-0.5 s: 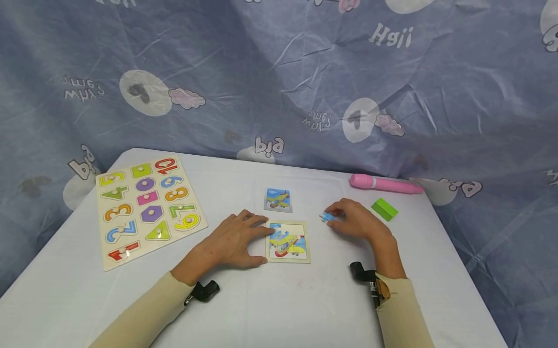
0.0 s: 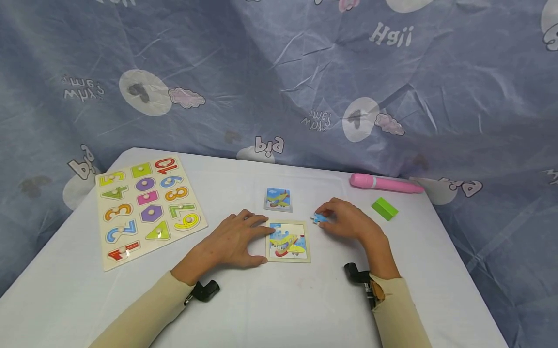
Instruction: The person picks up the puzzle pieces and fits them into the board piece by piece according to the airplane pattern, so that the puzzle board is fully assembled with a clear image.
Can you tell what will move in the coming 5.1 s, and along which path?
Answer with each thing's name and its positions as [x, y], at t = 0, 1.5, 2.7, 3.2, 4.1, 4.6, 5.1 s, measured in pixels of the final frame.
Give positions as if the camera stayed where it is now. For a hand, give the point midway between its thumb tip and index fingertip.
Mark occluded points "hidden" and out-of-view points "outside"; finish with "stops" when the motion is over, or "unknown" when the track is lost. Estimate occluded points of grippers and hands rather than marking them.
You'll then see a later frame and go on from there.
blue sky puzzle piece: [318, 219] [291, 229] [286, 229] stops
right hand: [326, 221] [298, 230] [294, 234] [295, 233] [328, 218] [341, 217] [349, 218]

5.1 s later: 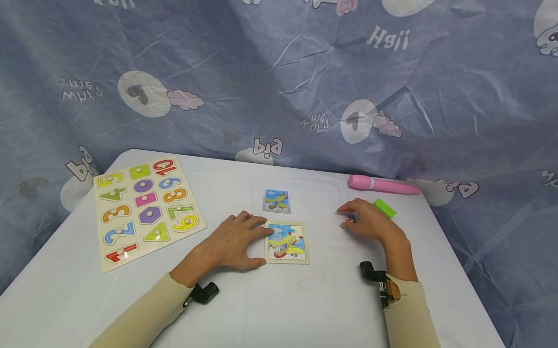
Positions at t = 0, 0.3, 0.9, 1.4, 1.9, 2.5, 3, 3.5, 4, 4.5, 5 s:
airplane tail puzzle piece: [351, 217] [352, 219] [352, 219] [351, 220] [343, 218] [334, 219] [324, 220] [314, 222] [304, 230] [296, 233] [296, 233]
right hand: [347, 219] [352, 220] [355, 220] [354, 221] [346, 221] [339, 221] [329, 222] [319, 226] [307, 233] [302, 237] [302, 237]

